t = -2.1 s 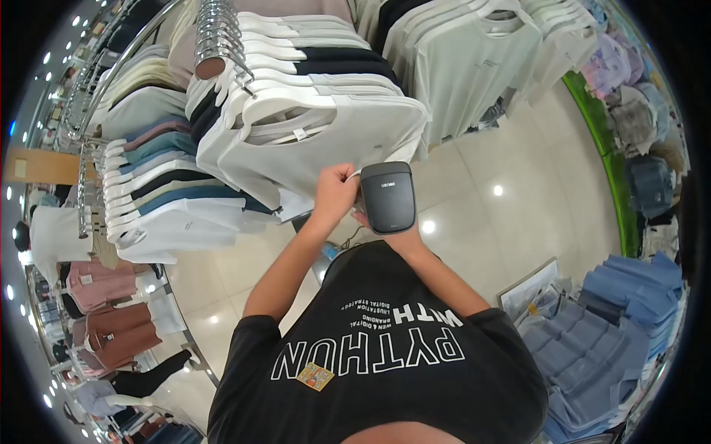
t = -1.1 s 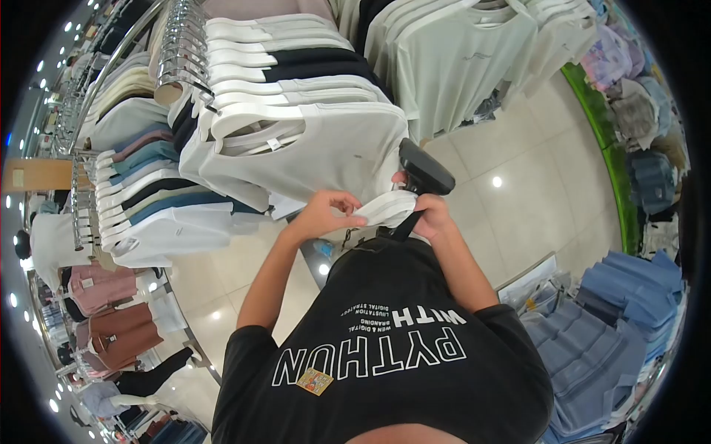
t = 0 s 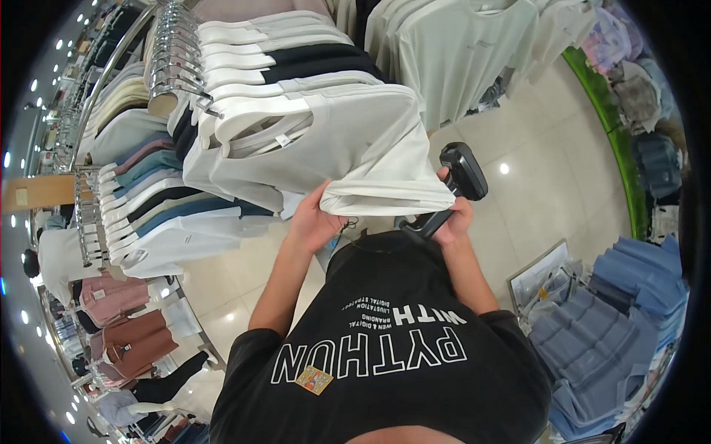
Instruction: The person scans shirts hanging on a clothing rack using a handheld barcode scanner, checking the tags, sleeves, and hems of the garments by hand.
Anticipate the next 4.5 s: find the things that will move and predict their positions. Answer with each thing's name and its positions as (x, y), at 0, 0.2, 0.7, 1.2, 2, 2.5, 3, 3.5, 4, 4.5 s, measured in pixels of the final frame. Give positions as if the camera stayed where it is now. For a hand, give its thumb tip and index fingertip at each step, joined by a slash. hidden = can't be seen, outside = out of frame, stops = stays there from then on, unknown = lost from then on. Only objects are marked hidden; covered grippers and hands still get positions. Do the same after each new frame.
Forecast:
black handheld barcode scanner: (459, 180) (460, 178) (462, 178) (470, 179) (463, 180) (471, 184) (459, 183) (468, 186) (437, 193) (445, 187)
off-white T-shirt on white hanger: (330, 147) (328, 149) (327, 151) (329, 149) (306, 164) (308, 171) (270, 176) (256, 167) (256, 167) (273, 158)
left hand: (327, 182)/(345, 182) (325, 183)/(342, 189) (320, 182)/(338, 184) (297, 186)/(330, 178) (280, 205)/(324, 177) (329, 219)/(325, 202) (339, 224)/(340, 207) (272, 176)/(259, 162) (259, 137)/(265, 128) (245, 151)/(234, 139)
right hand: (454, 206)/(442, 169) (457, 200)/(442, 164) (462, 200)/(442, 163) (470, 197)/(445, 156) (468, 190)/(445, 152) (447, 201)/(451, 155) (430, 189)/(444, 176) (437, 194)/(448, 187) (403, 202)/(417, 186) (413, 199)/(427, 181)

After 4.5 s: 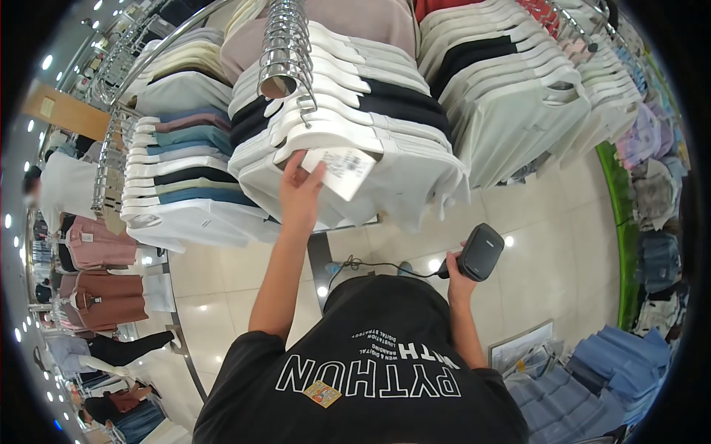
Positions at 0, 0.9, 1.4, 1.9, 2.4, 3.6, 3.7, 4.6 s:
black handheld barcode scanner: (479, 253) (390, 222) (400, 229) (401, 234) (400, 232) (426, 234) (426, 234) (482, 266)
off-white T-shirt on white hanger: (361, 186) (330, 185) (328, 185) (328, 181) (336, 182) (354, 186) stops
left hand: (319, 166)/(308, 149) (327, 208)/(344, 204) (297, 198)/(344, 181) (303, 198)/(335, 178) (336, 211)/(341, 198) (317, 142)/(311, 126) (317, 146)/(313, 131) (291, 155)/(282, 148)
right hand: (448, 256)/(464, 244) (363, 239)/(367, 227) (368, 241)/(376, 220) (378, 248)/(377, 216) (379, 249)/(378, 219) (402, 249)/(401, 227) (401, 248)/(401, 229) (492, 253)/(482, 255)

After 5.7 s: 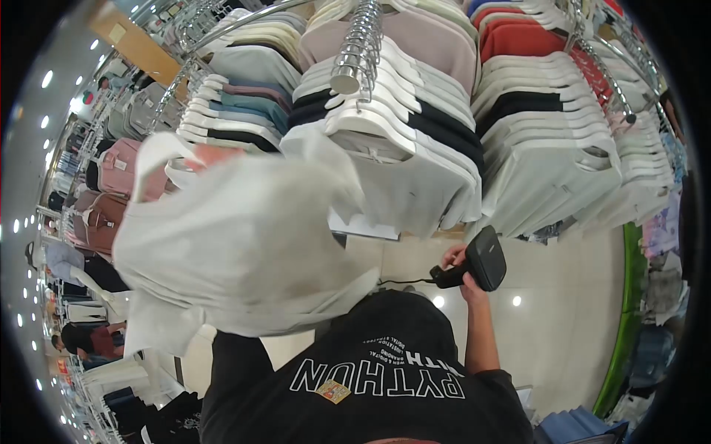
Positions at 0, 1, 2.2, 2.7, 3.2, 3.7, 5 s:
black handheld barcode scanner: (481, 261) (394, 235) (452, 199) (454, 252) (379, 250) (334, 262) (301, 244)
off-white T-shirt on white hanger: (244, 244) (295, 194) (332, 195) (332, 195) (321, 192) (326, 189) (280, 197)
left hand: (190, 185)/(206, 183) (327, 181)/(359, 173) (278, 252)/(287, 230) (298, 183)/(274, 174) (276, 205)/(271, 197) (278, 210)/(278, 209) (253, 207)/(256, 223)
right hand: (464, 278)/(458, 260) (372, 249)/(384, 218) (434, 206)/(435, 195) (438, 246)/(449, 231) (356, 261)/(364, 245) (315, 273)/(320, 255) (281, 254)/(284, 243)

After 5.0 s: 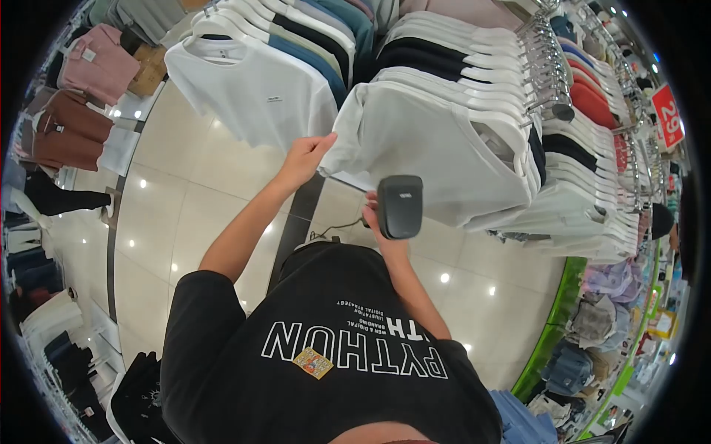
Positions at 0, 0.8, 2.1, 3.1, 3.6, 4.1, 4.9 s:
black handheld barcode scanner: (399, 206) (389, 195) (432, 144) (424, 155) (414, 157) (407, 162) (389, 154)
off-white T-shirt on white hanger: (424, 153) (433, 158) (457, 130) (462, 139) (448, 147) (442, 146) (437, 133)
left hand: (332, 137)/(324, 159) (350, 153)/(348, 179) (393, 160)/(392, 151) (392, 164)/(390, 160) (366, 161)/(366, 168) (351, 176)/(345, 172) (356, 133)/(347, 123)
right hand: (364, 210)/(372, 197) (343, 188)/(356, 176) (402, 148)/(409, 139) (397, 167)/(401, 162) (398, 179)/(395, 159) (397, 195)/(391, 174) (362, 175)/(367, 156)

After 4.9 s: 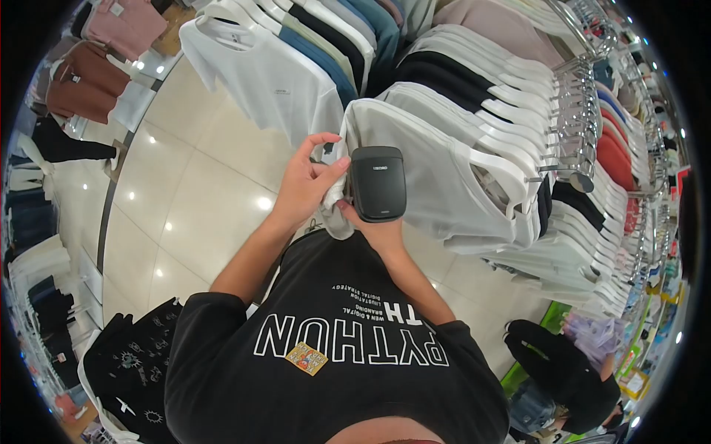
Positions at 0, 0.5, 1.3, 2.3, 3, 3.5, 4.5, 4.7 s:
black handheld barcode scanner: (378, 184) (412, 184) (432, 204) (454, 206) (453, 220) (457, 218) stops
left hand: (343, 160)/(337, 143) (339, 201)/(345, 180) (337, 178)/(342, 179) (310, 164)/(322, 177) (310, 169)/(324, 179) (309, 189)/(312, 174) (326, 206)/(327, 188) (314, 186)/(308, 178)
right hand: (344, 202)/(354, 182) (390, 221)/(379, 191) (395, 232)/(402, 196) (445, 233)/(439, 190) (439, 239)/(440, 198) (444, 233)/(447, 196) (433, 236)/(438, 200) (435, 233)/(442, 198)

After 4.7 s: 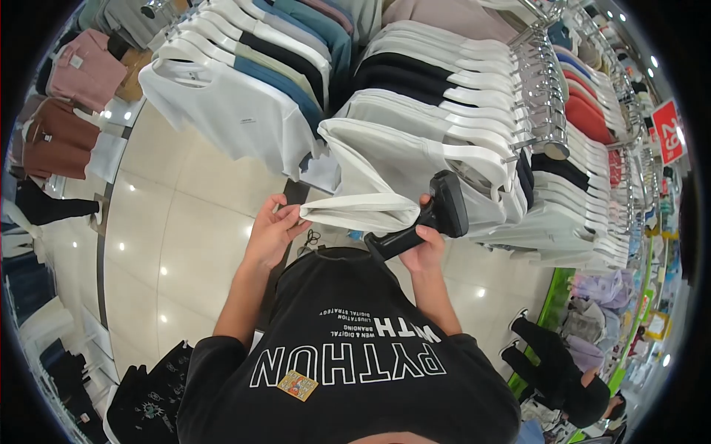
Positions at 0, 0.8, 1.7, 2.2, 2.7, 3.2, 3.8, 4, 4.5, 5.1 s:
black handheld barcode scanner: (442, 211) (428, 211) (425, 218) (428, 216) (427, 208) (438, 212) (439, 210) (437, 207) (434, 208) (438, 216)
off-white T-shirt on white hanger: (411, 169) (392, 167) (385, 171) (388, 169) (373, 161) (374, 166) (370, 166) (368, 165) (368, 167) (375, 178)
left hand: (296, 209)/(288, 201) (276, 202)/(277, 189) (278, 200)/(265, 193) (276, 198)/(270, 193) (268, 196)/(268, 190) (265, 203)/(252, 202) (274, 206)/(268, 201) (274, 204)/(268, 199) (289, 209)/(269, 204) (301, 214)/(276, 210)
right hand: (422, 231)/(422, 196) (409, 231)/(404, 202) (405, 242)/(402, 210) (412, 234)/(405, 205) (416, 222)/(409, 195) (423, 228)/(419, 198) (426, 230)/(420, 199) (427, 228)/(420, 198) (427, 228)/(418, 197) (428, 232)/(420, 203)

